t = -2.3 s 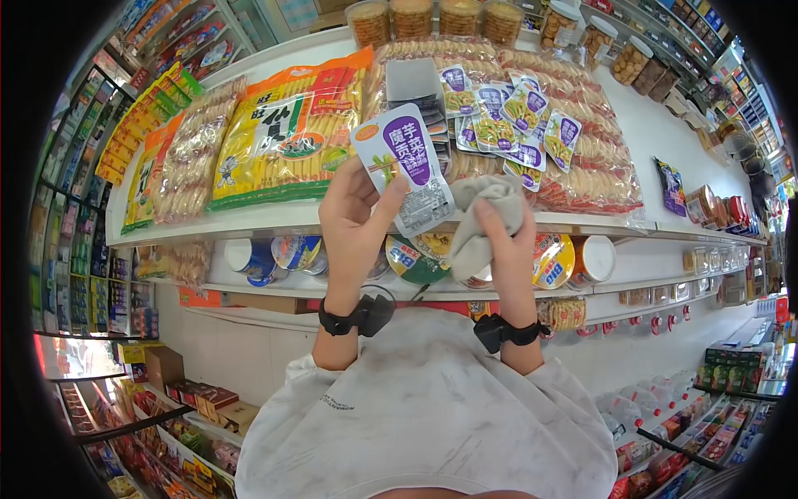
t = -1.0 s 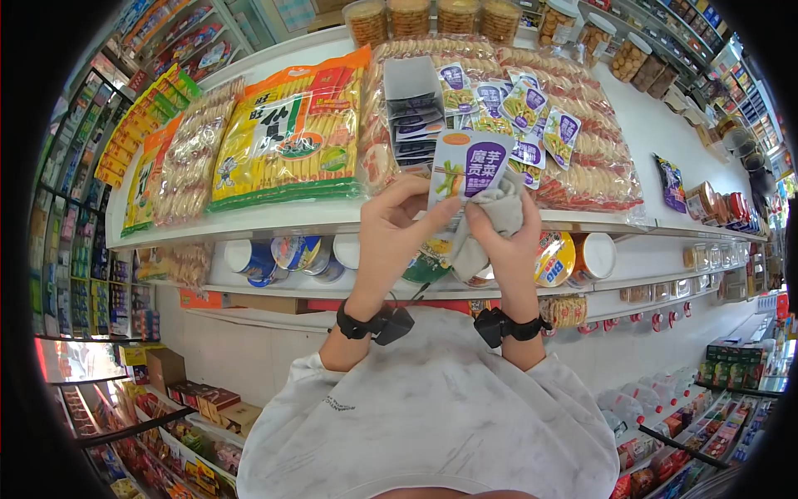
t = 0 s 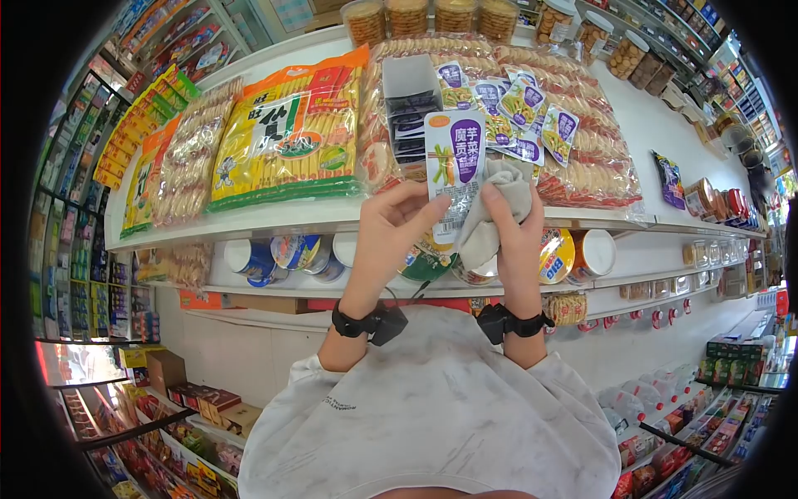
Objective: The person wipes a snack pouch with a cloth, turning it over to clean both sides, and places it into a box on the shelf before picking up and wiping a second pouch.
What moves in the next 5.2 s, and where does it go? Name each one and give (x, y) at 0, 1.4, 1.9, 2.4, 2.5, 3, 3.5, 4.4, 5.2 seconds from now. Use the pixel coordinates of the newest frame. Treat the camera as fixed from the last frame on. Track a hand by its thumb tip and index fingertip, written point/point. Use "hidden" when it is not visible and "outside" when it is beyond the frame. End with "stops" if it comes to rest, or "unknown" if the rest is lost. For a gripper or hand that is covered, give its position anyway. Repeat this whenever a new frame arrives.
white and purple snack pouch: (454, 172) (444, 174) (437, 161) (405, 180) (402, 180) (450, 191) (474, 210) (397, 190) (390, 182)
light grey cloth: (496, 210) (464, 240) (463, 234) (444, 250) (440, 251) (505, 215) (511, 226) (444, 250) (438, 191)
left hand: (446, 206)/(447, 197) (422, 194)/(425, 199) (417, 188)/(413, 178) (440, 204)/(367, 147) (433, 201)/(366, 146) (446, 216)/(430, 159) (460, 218)/(454, 217) (421, 195)/(351, 138) (400, 199)/(448, 182)
right hand: (487, 189)/(498, 170) (446, 223)/(454, 196) (447, 219)/(455, 200) (427, 254)/(433, 217) (422, 258)/(427, 221) (509, 196)/(516, 178) (493, 200)/(507, 182) (432, 252)/(432, 219) (418, 222)/(438, 165)

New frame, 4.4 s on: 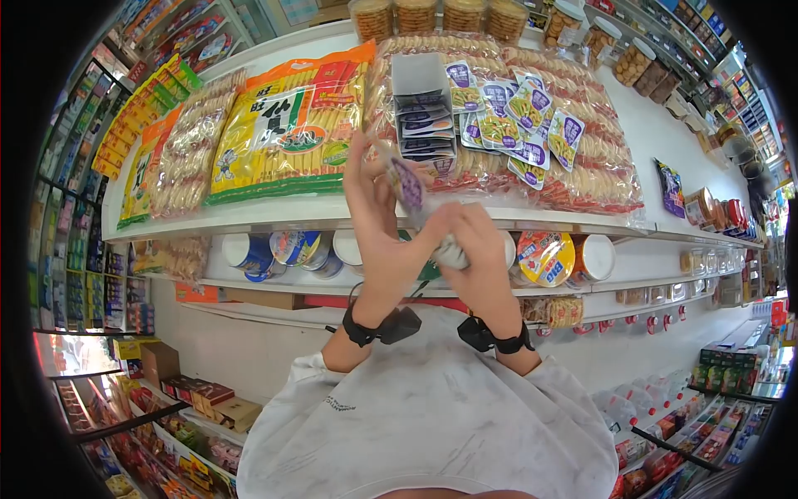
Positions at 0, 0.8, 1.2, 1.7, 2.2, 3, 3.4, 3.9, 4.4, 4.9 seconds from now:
white and purple snack pouch: (405, 190) (399, 182) (395, 177) (358, 177) (381, 178) (384, 185) (368, 187) (411, 196) (442, 209) (418, 196)
light grey cloth: (450, 252) (448, 193) (404, 236) (401, 246) (426, 233) (421, 225) (434, 245) (455, 239) (485, 221) (462, 224)
left hand: (431, 196)/(361, 135) (408, 199)/(456, 183) (353, 175)/(404, 135) (310, 164)/(358, 125) (338, 166)/(381, 130) (345, 174)/(374, 160) (323, 166)/(352, 147) (384, 171)/(406, 159) (427, 181)/(435, 152) (388, 180)/(405, 157)
right hand: (437, 253)/(439, 220) (426, 223)/(449, 167) (394, 268)/(389, 213) (402, 291)/(386, 246) (420, 255)/(418, 208) (408, 244)/(422, 188) (415, 248)/(425, 207) (443, 229)/(447, 202) (474, 202)/(480, 176) (439, 224)/(455, 186)

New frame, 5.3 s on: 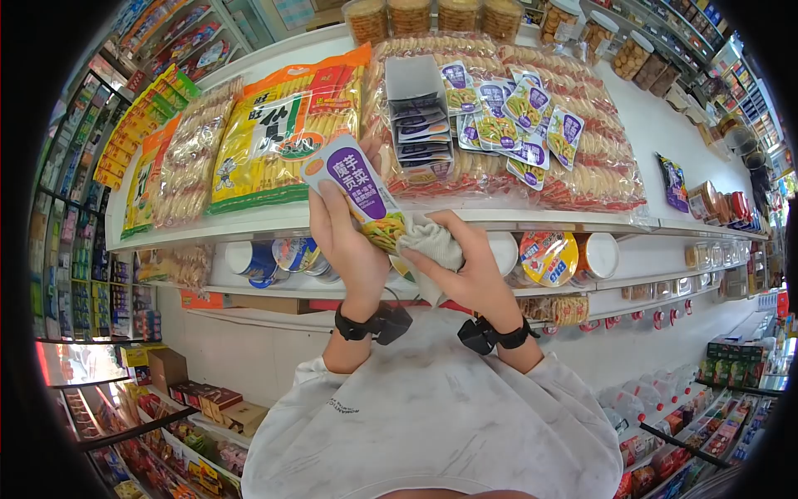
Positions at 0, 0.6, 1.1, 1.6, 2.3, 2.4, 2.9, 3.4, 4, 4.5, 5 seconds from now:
white and purple snack pouch: (360, 195) (418, 204) (447, 223) (419, 232) (395, 203) (391, 195) (373, 190) (357, 185) (331, 196) (410, 187) (409, 201)
light grey cloth: (430, 249) (493, 223) (484, 237) (453, 270) (420, 262) (412, 266) (449, 218) (387, 241) (384, 262) (416, 231) (436, 214)
left hand: (321, 179)/(341, 146) (389, 188)/(411, 166) (427, 199)/(433, 154) (411, 217)/(387, 150) (390, 203)/(385, 158) (380, 206)/(394, 166) (416, 220)/(454, 203) (319, 182)/(351, 158) (293, 179)/(316, 139) (356, 186)/(409, 159) (387, 188)/(424, 165)
right hand: (409, 256)/(417, 225) (503, 204)/(500, 178) (462, 244)/(486, 188) (428, 278)/(435, 223) (406, 296)/(404, 221) (396, 296)/(392, 222) (446, 221)/(440, 176) (381, 265)/(370, 223) (379, 279)/(360, 242) (401, 239)/(395, 190) (424, 214)/(430, 168)

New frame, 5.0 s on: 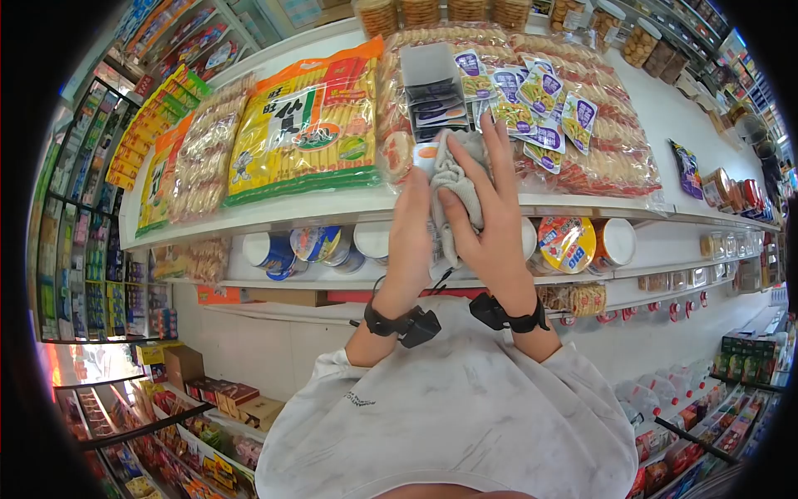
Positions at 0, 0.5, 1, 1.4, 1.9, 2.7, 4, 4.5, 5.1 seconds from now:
white and purple snack pouch: (430, 181) (350, 178) (358, 178) (429, 170) (429, 176) (429, 185) (429, 179) (428, 173) (406, 188)
light grey cloth: (458, 193) (408, 247) (435, 224) (437, 223) (476, 190) (462, 193) (441, 200) (432, 197) (420, 223)
left hand: (408, 167)/(444, 147) (304, 164)/(324, 123) (303, 165)/(334, 116) (366, 179)/(394, 143) (424, 175)/(467, 154) (401, 159)/(441, 132) (400, 158)/(438, 131) (395, 160)/(438, 130) (361, 183)/(417, 140)
right hand: (446, 194)/(450, 147) (400, 270)/(377, 237) (422, 238)/(413, 203) (422, 240)/(411, 200) (457, 196)/(460, 153) (448, 200)/(454, 153) (428, 218)/(440, 166) (420, 226)/(422, 170) (418, 245)/(409, 195)

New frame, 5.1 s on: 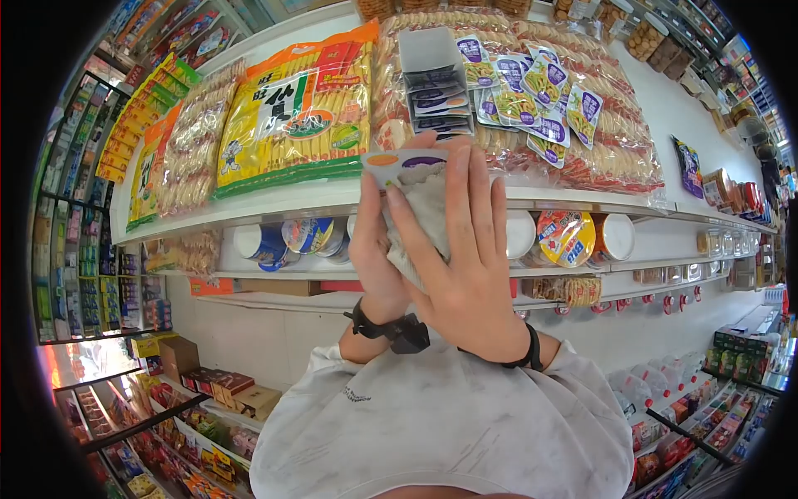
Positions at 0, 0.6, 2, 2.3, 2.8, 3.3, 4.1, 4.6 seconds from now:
white and purple snack pouch: (405, 187) (363, 183) (453, 144) (500, 192) (530, 212) (514, 147) (544, 87) (524, 81)
light grey cloth: (420, 225) (454, 206) (482, 222) (510, 222) (564, 216) (544, 205) (564, 142) (588, 147)
left hand: (356, 181)/(418, 134) (289, 157)/(339, 98) (450, 186)/(446, 188) (476, 229)/(467, 228) (500, 250)/(494, 244) (485, 199)/(481, 192) (532, 194)/(555, 135) (537, 167)/(546, 113)
right hand: (418, 248)/(410, 195) (448, 193)/(450, 146) (473, 199)/(473, 188) (493, 200)/(501, 184) (564, 185)/(560, 180) (541, 185)/(543, 176) (546, 130)/(547, 131) (604, 139)/(610, 136)

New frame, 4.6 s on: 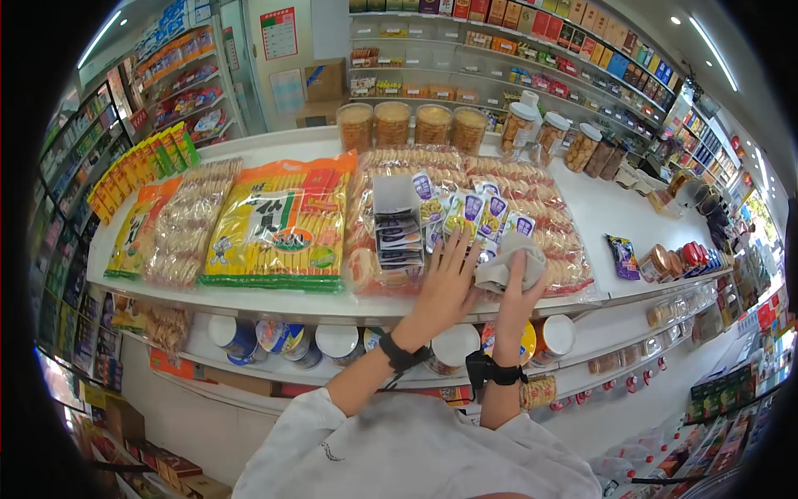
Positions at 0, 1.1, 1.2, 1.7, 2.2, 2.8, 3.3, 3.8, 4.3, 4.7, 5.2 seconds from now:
light grey cloth: (512, 264) (426, 265) (426, 266) (430, 277) (437, 286) (448, 282) (468, 314) (463, 313) (420, 312) (411, 318) (401, 332)
white and purple snack pouch: hidden hidden hidden hidden hidden (407, 245) (446, 301) (436, 309) (389, 299) (376, 297) (359, 297)
left hand: (473, 286)/(478, 244) (389, 258)/(383, 250) (388, 262)/(383, 254) (390, 263)/(391, 247) (386, 260)/(387, 248) (399, 250)/(398, 244) (429, 295)/(427, 280) (431, 300)/(428, 297) (372, 276)/(376, 275) (352, 270)/(359, 270) (326, 259)/(333, 259)
right hand: (523, 256)/(532, 252) (420, 270)/(429, 249) (420, 272)/(430, 249) (427, 281)/(435, 257) (433, 289)/(441, 266) (447, 278)/(459, 258) (469, 291)/(479, 276) (459, 288)/(467, 281) (403, 305)/(409, 294) (394, 314)/(397, 303) (384, 332)/(388, 321)

